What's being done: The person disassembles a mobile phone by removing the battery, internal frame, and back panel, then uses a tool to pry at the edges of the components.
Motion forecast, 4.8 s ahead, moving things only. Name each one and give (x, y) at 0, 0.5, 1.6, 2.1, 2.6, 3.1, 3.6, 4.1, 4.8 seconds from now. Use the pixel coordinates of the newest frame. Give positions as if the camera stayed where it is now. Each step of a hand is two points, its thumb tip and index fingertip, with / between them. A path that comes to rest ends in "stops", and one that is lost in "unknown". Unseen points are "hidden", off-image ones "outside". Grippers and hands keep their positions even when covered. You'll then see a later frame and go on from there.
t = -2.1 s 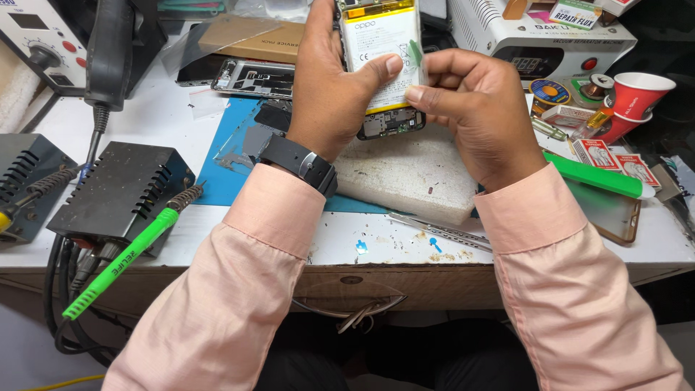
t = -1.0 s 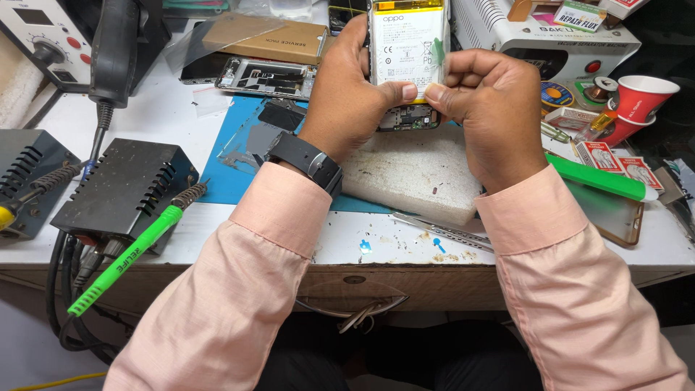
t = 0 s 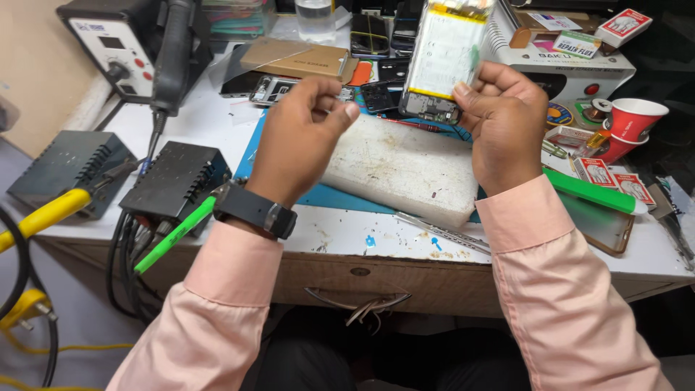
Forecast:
opened Oppo phone with exposed battery: (448, 46) (403, 155) stops
blue-edged phone frame with camera lenses: (391, 96) (391, 96) (391, 96) (390, 83) (393, 38) (382, 75) (383, 139) (385, 158) (375, 160)
left hand: (354, 110)/(338, 92) (336, 155)/(317, 135) (336, 331)/(339, 326) (339, 351)/(342, 344) (344, 370)/(347, 364) (346, 383)/(349, 376) (347, 388)/(350, 381) outside/(351, 385) outside/(357, 387)
right hand: (461, 89)/(461, 67) (442, 137)/(425, 126) (473, 83)/(465, 75) (427, 98)/(411, 90) (445, 27)/(436, 31) (434, 39)/(419, 35) (420, 107)/(408, 110) (410, 127)/(403, 122) (417, 187)/(415, 119)

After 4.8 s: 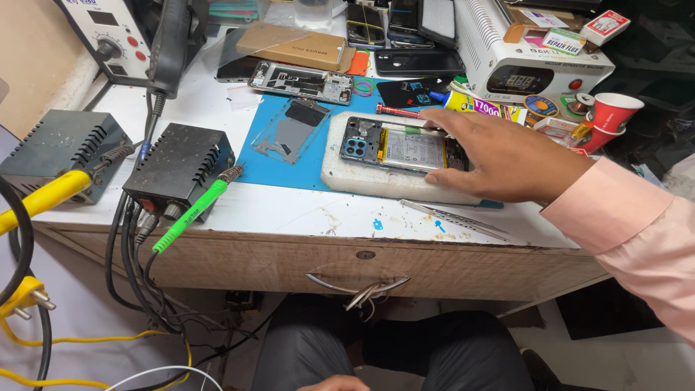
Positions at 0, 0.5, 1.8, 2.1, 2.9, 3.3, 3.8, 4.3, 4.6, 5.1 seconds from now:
opened Oppo phone with exposed battery: (406, 149) (406, 149) (406, 149) (406, 149) (416, 156) (413, 163) (418, 167) (430, 146) (427, 127) (419, 125)
blue-edged phone frame with camera lenses: (406, 148) (409, 142) (407, 149) (410, 150) (421, 160) (417, 169) (425, 172) (438, 147) (438, 110) (431, 101)
left hand: (349, 388)/(353, 381) (328, 382)/(332, 373) (325, 379)/(328, 373) (326, 376)/(328, 372) (396, 154)/(386, 134) (396, 167)/(389, 136) (410, 213)/(393, 136) (404, 158)/(407, 135) (413, 125)/(423, 104) (412, 114)/(420, 96)
right hand: (429, 180)/(427, 113) (437, 165)/(439, 96) (437, 182)/(434, 106) (434, 188)/(434, 106) (441, 191)/(452, 126) (442, 202)/(446, 145) (425, 228)/(450, 149) (468, 165)/(464, 139) (464, 125)/(455, 111) (461, 118)/(454, 104)

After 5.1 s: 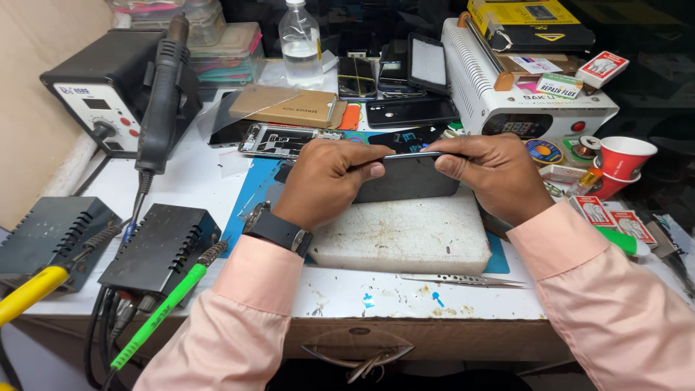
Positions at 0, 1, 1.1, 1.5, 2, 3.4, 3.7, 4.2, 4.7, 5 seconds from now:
opened Oppo phone with exposed battery: (395, 176) (390, 165) (391, 168) (399, 164) (396, 161) (414, 138) (413, 116) (402, 119) (399, 125) (385, 114)
blue-edged phone frame with camera lenses: (400, 157) (395, 149) (396, 150) (403, 145) (398, 142) (412, 123) (423, 82) (409, 74) (408, 81) (385, 57)
left hand: (384, 169)/(390, 151) (387, 162)/(394, 143) (387, 159)/(394, 141) (389, 159)/(390, 141) (384, 151)/(383, 128) (402, 150)/(402, 120) (431, 100)/(432, 62) (398, 78)/(399, 66) (397, 81)/(401, 78) (366, 63)/(375, 63)
right hand: (436, 166)/(428, 152) (414, 149)/(414, 140) (412, 152)/(410, 142) (440, 146)/(436, 136) (453, 146)/(442, 136) (464, 120)/(459, 100) (441, 90)/(447, 64) (429, 86)/(429, 74) (429, 84)/(431, 81) (411, 106)/(413, 76)

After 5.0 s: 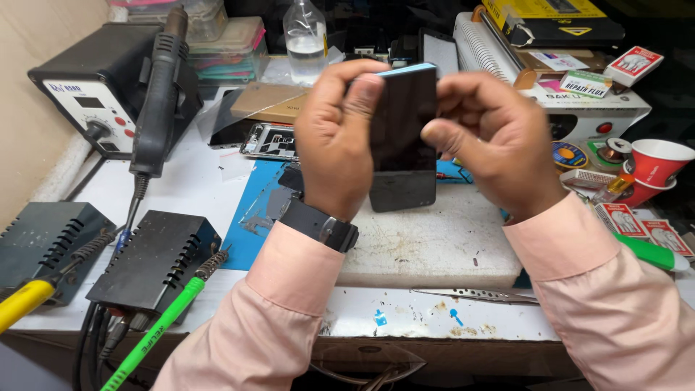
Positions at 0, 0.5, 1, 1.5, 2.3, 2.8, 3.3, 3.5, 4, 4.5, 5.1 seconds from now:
opened Oppo phone with exposed battery: (403, 137) (420, 135) (433, 142) (432, 143) (435, 142) (432, 145) (422, 147) (423, 149) (410, 115) (420, 123) (420, 124)
blue-edged phone frame with camera lenses: (404, 74) (417, 108) (433, 125) (434, 126) (435, 126) (432, 130) (422, 147) (423, 149) (410, 112) (422, 119) (420, 120)
left hand: (383, 80)/(392, 80) (372, 88)/(378, 74) (417, 138)/(419, 121) (419, 139)/(426, 121) (417, 137)/(429, 116) (416, 136)/(428, 121) (392, 100)/(416, 126) (421, 129)/(433, 135) (420, 115)/(408, 91) (440, 132)/(412, 109) (437, 128)/(419, 98)
right hand: (432, 129)/(435, 95) (443, 127)/(442, 109) (445, 139)/(449, 112) (438, 135)/(451, 127) (445, 130)/(450, 121) (438, 134)/(446, 129) (434, 136)/(444, 127) (438, 134)/(448, 114) (463, 113)/(451, 97) (457, 118)/(445, 110) (485, 97)/(468, 95)

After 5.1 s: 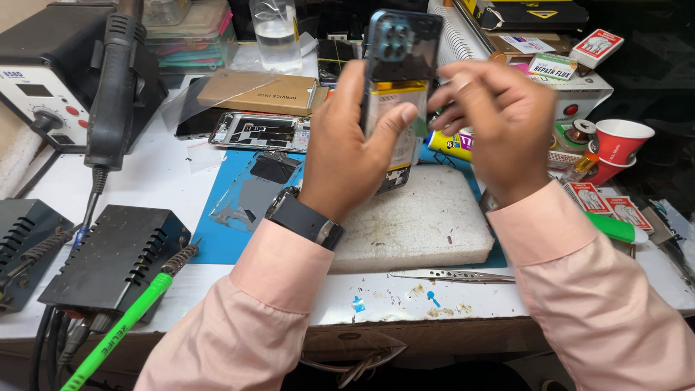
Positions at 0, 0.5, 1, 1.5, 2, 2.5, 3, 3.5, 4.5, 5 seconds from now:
opened Oppo phone with exposed battery: (397, 106) (336, 101) (350, 112) (362, 116) (371, 119) (378, 129) (380, 133) (381, 137) (382, 140) (386, 144)
blue-edged phone frame with camera lenses: (397, 102) (335, 97) (349, 108) (362, 112) (371, 115) (378, 126) (380, 130) (381, 134) (382, 137) (386, 141)
metal tweezers: (454, 275) (454, 275) (450, 290) (630, 163) (468, 178) (452, 174) (466, 172) (454, 178) (444, 181) (442, 189)
left hand: (415, 110)/(396, 79) (337, 85)/(316, 35) (359, 97)/(338, 36) (372, 102)/(352, 36) (383, 107)/(365, 43) (387, 120)/(379, 31) (382, 121)/(388, 56) (385, 122)/(389, 51) (391, 128)/(382, 49) (400, 131)/(384, 41)
right hand: (463, 78)/(446, 77) (518, 168)/(511, 161) (511, 310)/(469, 273) (549, 199)/(565, 169) (432, 144)/(450, 139) (427, 154)/(425, 151) (451, 151)/(440, 138) (438, 157)/(436, 141) (431, 162)/(429, 149) (426, 161)/(425, 151)

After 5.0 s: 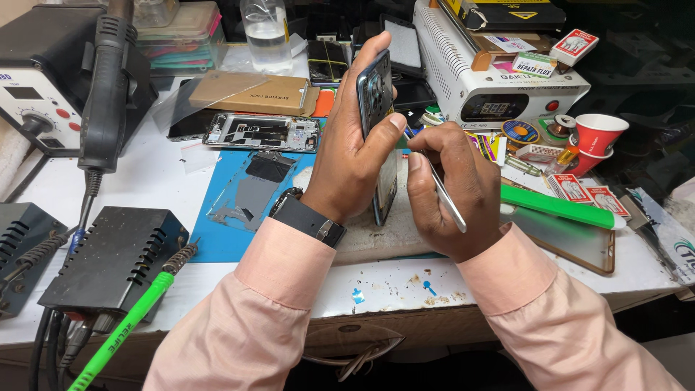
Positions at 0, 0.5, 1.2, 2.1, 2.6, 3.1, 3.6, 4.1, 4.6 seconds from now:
metal tweezers: (435, 179) (433, 182) (487, 166) hidden hidden hidden hidden hidden (528, 213)
yellow rubber band: (493, 202) (493, 202) (493, 202) (493, 202) hidden hidden hidden (480, 190) (571, 188)
left hand: (394, 126)/(378, 39) (406, 128)/(392, 52) (378, 117)/(376, 48) (371, 122)/(379, 46) (371, 121)/(379, 45) (369, 122)/(379, 53) stops
right hand: (420, 154)/(419, 144) (414, 154)/(418, 147) (461, 132)/(466, 132) (549, 214)/(539, 207) (495, 201)/(484, 189) (489, 198)/(475, 189) (484, 200)/(480, 191) (496, 186)/(493, 180) (568, 185)/(573, 181)

